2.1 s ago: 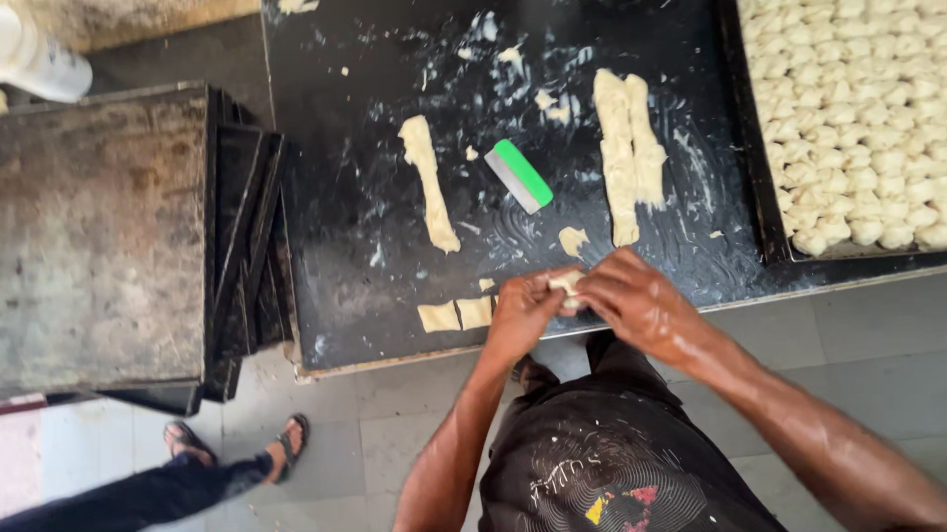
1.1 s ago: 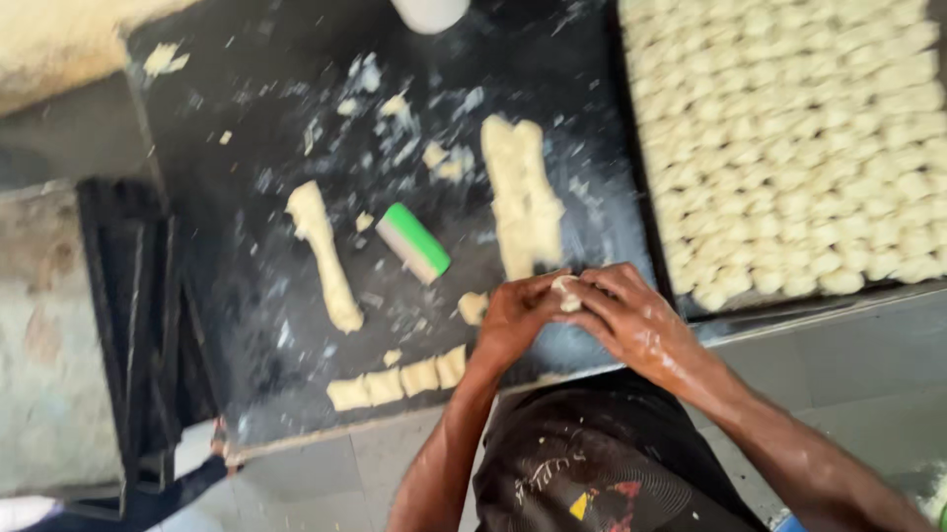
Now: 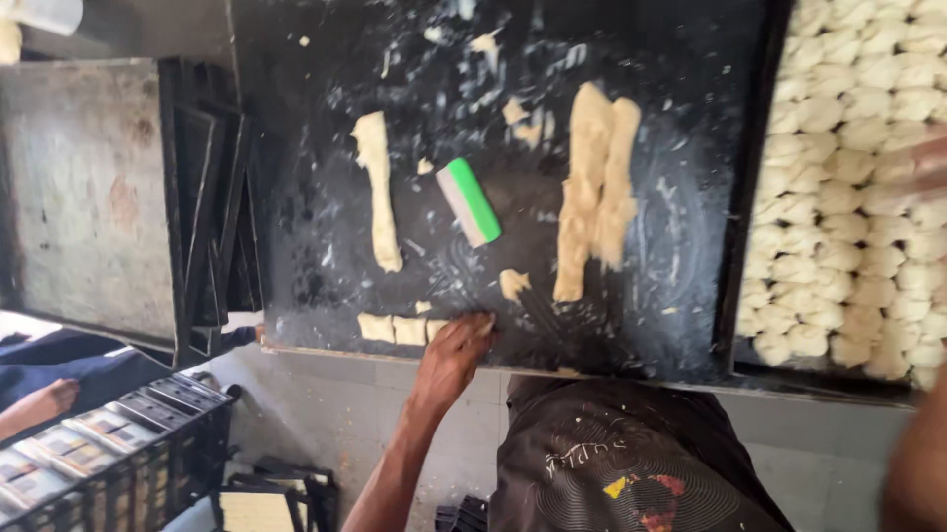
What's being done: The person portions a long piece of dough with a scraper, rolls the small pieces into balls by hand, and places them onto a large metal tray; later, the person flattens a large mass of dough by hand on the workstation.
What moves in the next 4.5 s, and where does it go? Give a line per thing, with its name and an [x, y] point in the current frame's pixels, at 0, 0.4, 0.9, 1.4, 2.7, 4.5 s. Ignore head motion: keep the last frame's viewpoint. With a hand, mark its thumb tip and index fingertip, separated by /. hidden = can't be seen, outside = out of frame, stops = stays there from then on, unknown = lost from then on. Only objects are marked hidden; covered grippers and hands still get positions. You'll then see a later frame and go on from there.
small dough piece: [476, 327] [403, 307] [407, 339] [465, 402] [551, 404] hidden
small dough piece: [436, 330] [436, 330] [436, 330] [436, 330] hidden [485, 326]
dough scrap: [513, 284] [493, 272] hidden hidden hidden hidden
left hand: [481, 345]/[496, 332] [434, 303]/[433, 271] [447, 326]/[449, 300] [504, 371]/[515, 346] [540, 339]/[543, 322] [480, 338]/[486, 326]
right hand: [893, 156]/[900, 140] [462, 293]/[464, 277] [509, 330]/[500, 319] [510, 391]/[506, 364] [560, 436]/[545, 404] outside

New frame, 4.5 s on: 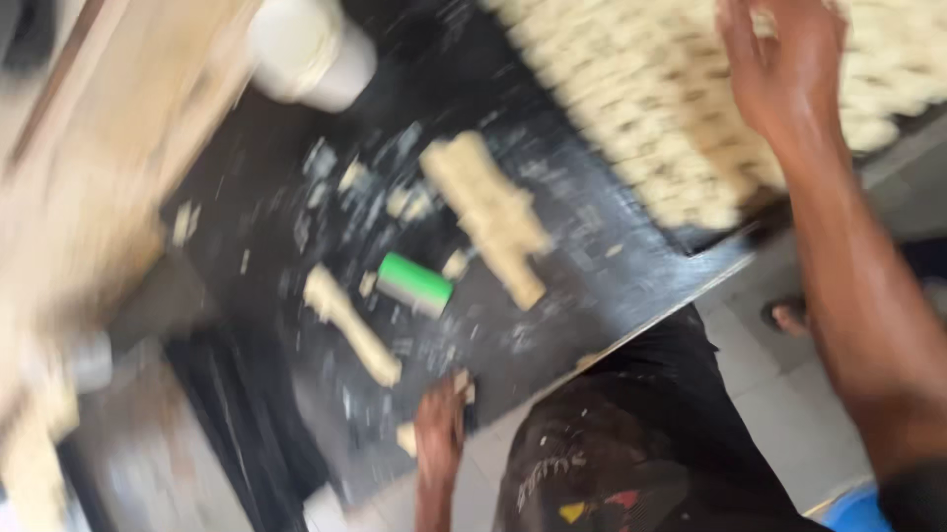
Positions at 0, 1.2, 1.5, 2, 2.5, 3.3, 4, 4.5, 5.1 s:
small dough piece: [463, 386] [470, 380] [474, 393] [558, 292] outside hidden hidden hidden hidden
small dough piece: [438, 407] [438, 407] [438, 407] [438, 407] [443, 400] [452, 389] [417, 446] [397, 407] [469, 399]
dough scrap: [407, 202] [407, 202] [407, 202] [407, 202] [407, 202] [454, 186] [391, 140] [437, 307] hidden
left hand: [460, 398]/[459, 383] [452, 418]/[452, 397] [468, 402]/[457, 381] [550, 311]/[553, 288] [635, 184]/[647, 165] [439, 404]/[439, 387] [409, 462]/[407, 438] [393, 424]/[387, 404] [467, 395]/[474, 371]
right hand: [782, 5]/[767, 27] [472, 394]/[465, 366] [494, 423]/[490, 421] [575, 329]/[549, 309] outside [462, 201]/[449, 195] [371, 165]/[371, 162] [411, 338]/[393, 328] [471, 425]/[449, 407]

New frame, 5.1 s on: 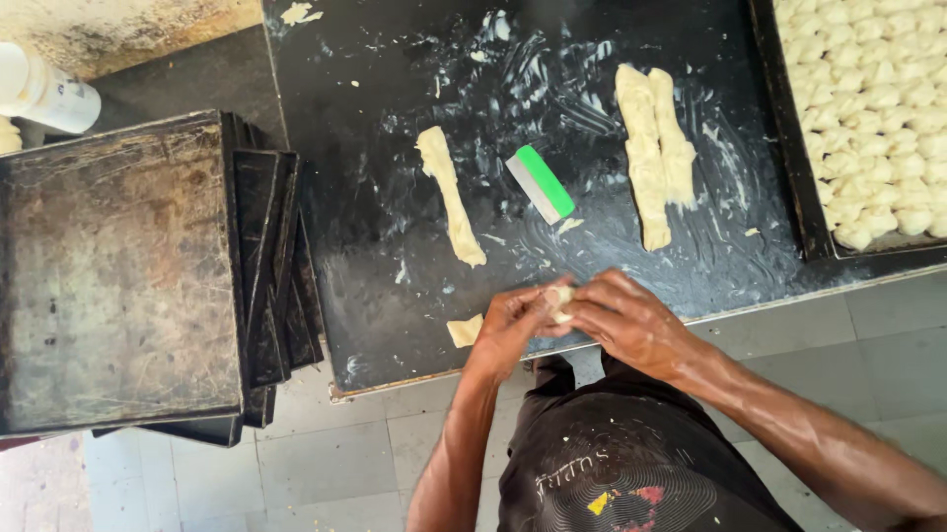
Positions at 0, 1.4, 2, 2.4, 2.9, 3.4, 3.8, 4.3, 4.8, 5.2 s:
small dough piece: [558, 303] outside hidden hidden hidden hidden hidden hidden hidden hidden
small dough piece: [465, 331] hidden [477, 325] [589, 310] [637, 344] [604, 351] [603, 340] [735, 249] outside hidden
left hand: [553, 300]/[567, 279] [661, 205]/[669, 190] [452, 336]/[448, 318] [565, 304]/[559, 272] [611, 346]/[615, 304] [575, 354]/[581, 331] [556, 333]/[564, 310] [646, 257]/[656, 258] [722, 152]/[734, 135] [476, 298]/[473, 288]
right hand: [572, 322]/[564, 293] outside [848, 178]/[838, 178] [703, 231]/[699, 214] [628, 344]/[631, 317] [596, 356]/[595, 328] [600, 350]/[590, 338] [706, 287]/[704, 252] outside outside

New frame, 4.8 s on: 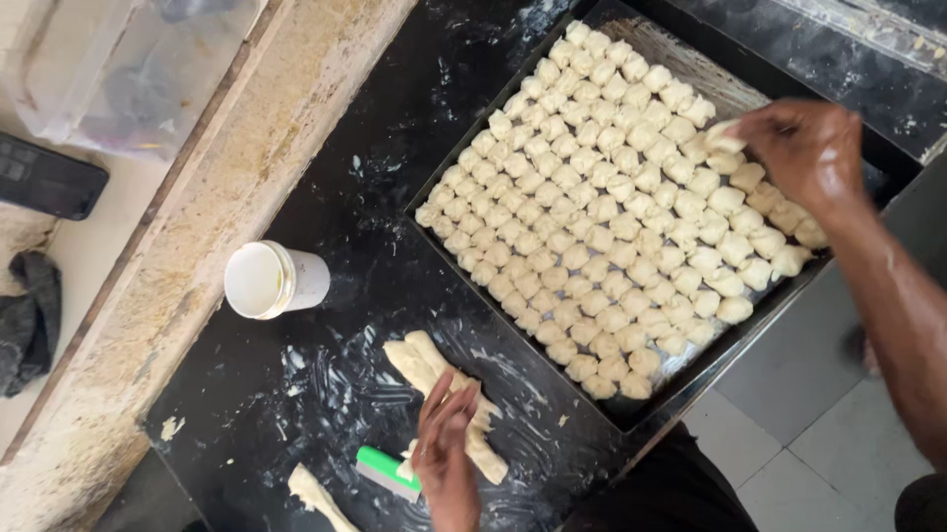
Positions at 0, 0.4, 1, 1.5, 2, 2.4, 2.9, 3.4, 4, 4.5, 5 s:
green-handled dough scraper: [386, 473] [386, 473] [386, 473] [386, 473] [386, 473] [386, 473] [386, 473] [386, 473] outside outside outside
long dough strip: [425, 380] [425, 380] [436, 434] [500, 528] outside outside outside outside outside outside outside
left hand: [459, 415]/[462, 391] outside outside [511, 494]/[486, 453] outside [568, 526]/[517, 481] outside outside outside outside outside
right hand: [746, 118]/[745, 125] [706, 95]/[727, 64] [426, 396]/[420, 353] outside/[488, 519] [564, 518]/[519, 482] [591, 522]/[544, 463] outside outside outside outside outside

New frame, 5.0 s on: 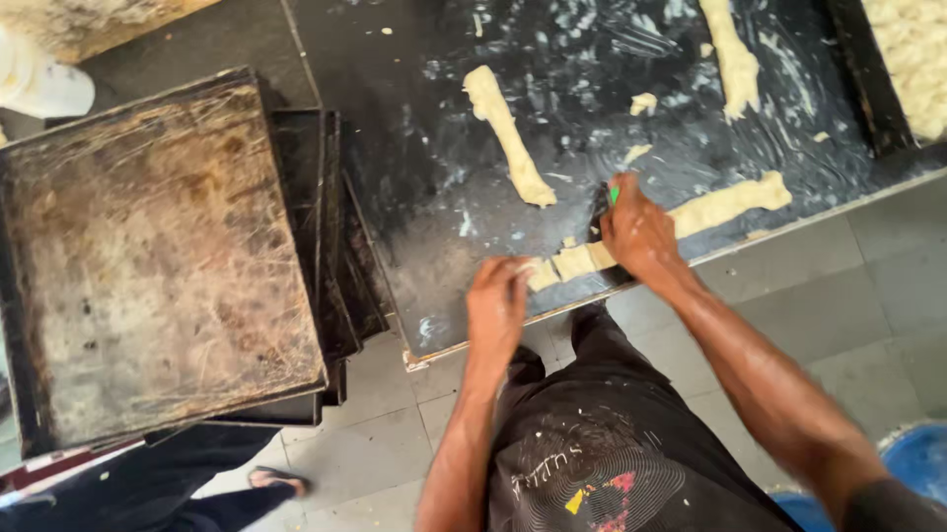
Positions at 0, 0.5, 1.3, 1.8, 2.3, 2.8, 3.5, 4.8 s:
green-handled dough scraper: [613, 197] [694, 162] [769, 143] [609, 129] stops
small dough piece: hidden [540, 266] [544, 283] [653, 228] [673, 205] [692, 214] [740, 263] hidden
left hand: [527, 274]/[525, 259] [548, 275]/[542, 258] [556, 287]/[533, 265] [663, 241]/[649, 209] [679, 211]/[671, 192] [677, 222]/[691, 211] [670, 207]/[665, 191] [758, 147]/[757, 120]
right hand: [611, 209]/[626, 174] [694, 176]/[714, 139] [780, 144]/[800, 110] [659, 66]/[642, 51] [777, 203]/[770, 188] [704, 236]/[693, 203] [750, 243]/[723, 235] unknown

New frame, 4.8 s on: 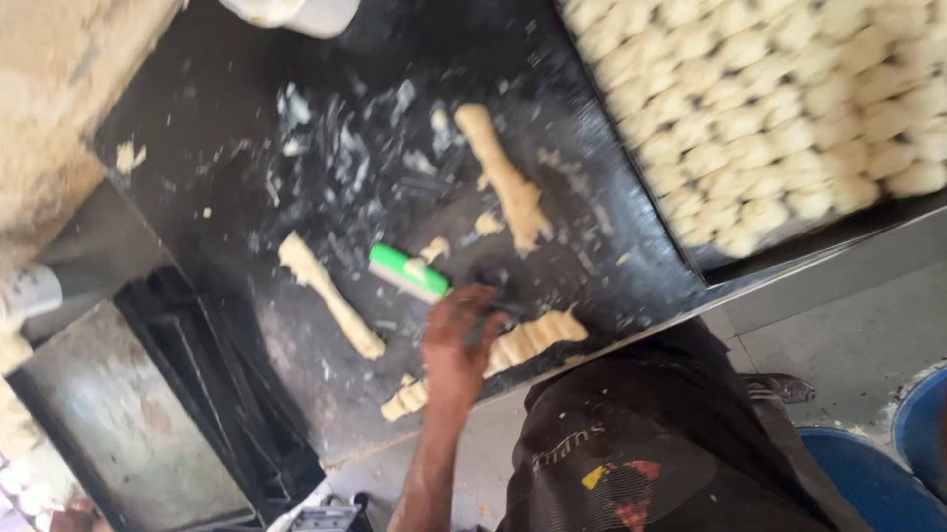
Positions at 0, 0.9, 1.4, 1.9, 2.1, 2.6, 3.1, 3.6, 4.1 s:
small dough piece: [567, 327] [487, 274] [489, 349] [576, 340] [629, 298] outside hidden hidden hidden
small dough piece: [539, 335] [539, 335] hidden hidden hidden hidden [512, 340] [438, 352] [438, 379]
left hand: [501, 317]/[491, 295] [478, 298]/[474, 275] [488, 372]/[492, 336] [561, 363]/[566, 339] [622, 323]/[640, 292] [612, 248]/[637, 218] [513, 362]/[520, 342] [433, 372]/[431, 351] [442, 388]/[452, 359]

